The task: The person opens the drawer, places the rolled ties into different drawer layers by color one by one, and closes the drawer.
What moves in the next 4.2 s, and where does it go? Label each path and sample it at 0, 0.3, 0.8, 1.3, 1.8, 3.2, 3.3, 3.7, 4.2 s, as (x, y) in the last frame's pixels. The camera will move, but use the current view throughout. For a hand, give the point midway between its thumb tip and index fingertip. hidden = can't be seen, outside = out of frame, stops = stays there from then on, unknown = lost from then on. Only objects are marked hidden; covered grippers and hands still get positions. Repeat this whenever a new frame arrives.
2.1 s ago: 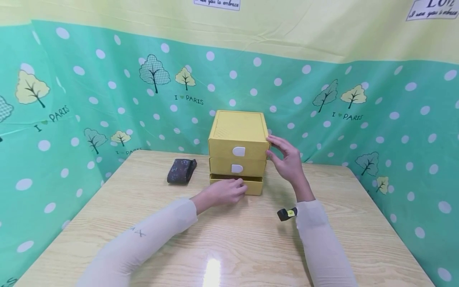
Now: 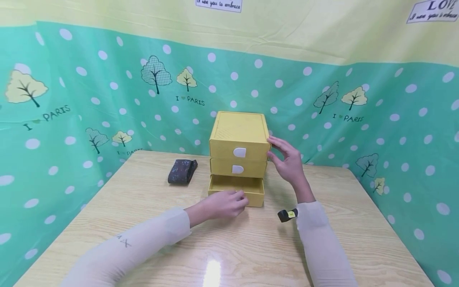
yellow drawer with white tab: (236, 191) (236, 191) (236, 194) (236, 196) (236, 198) (236, 204) stops
left hand: (236, 203) (237, 204) (236, 209) (237, 214) (237, 216) (238, 230) (238, 230) (238, 233) (232, 226)

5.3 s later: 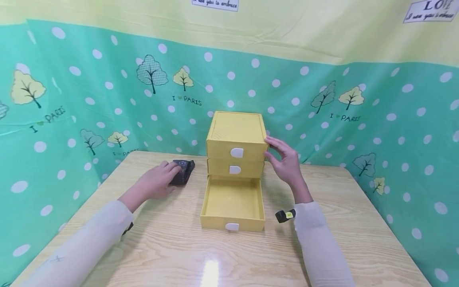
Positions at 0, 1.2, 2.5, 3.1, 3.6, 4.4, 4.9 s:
rolled dark patterned tie: (180, 172) (184, 171) (182, 164) (184, 165) (193, 170) (220, 175) (230, 182)
left hand: (175, 180) (182, 176) (180, 168) (178, 170) (187, 177) (215, 183) (227, 189)

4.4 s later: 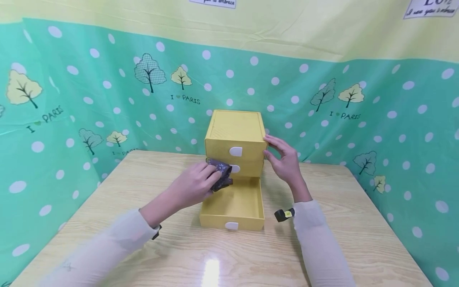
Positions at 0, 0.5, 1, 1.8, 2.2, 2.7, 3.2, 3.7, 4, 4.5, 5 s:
rolled dark patterned tie: (218, 175) (228, 181) (231, 189) (232, 192) (233, 192) (232, 192) stops
left hand: (213, 182) (226, 188) (230, 193) (236, 200) (237, 199) (237, 200) (237, 208) (236, 229) (232, 234) (229, 236) (227, 232)

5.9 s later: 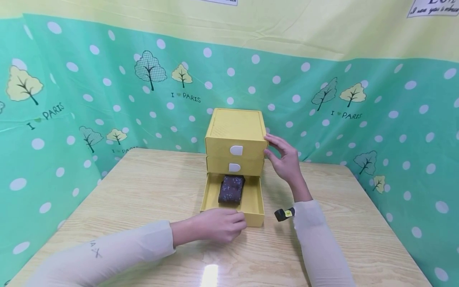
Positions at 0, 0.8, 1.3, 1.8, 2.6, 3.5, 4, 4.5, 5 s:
yellow drawer with white tab: (232, 202) (233, 200) (233, 198) (232, 197) (232, 194) (232, 191) (233, 190) stops
left hand: (231, 226) (232, 222) (232, 219) (232, 215) (231, 209) (230, 204) (230, 200) (230, 196) (230, 194)

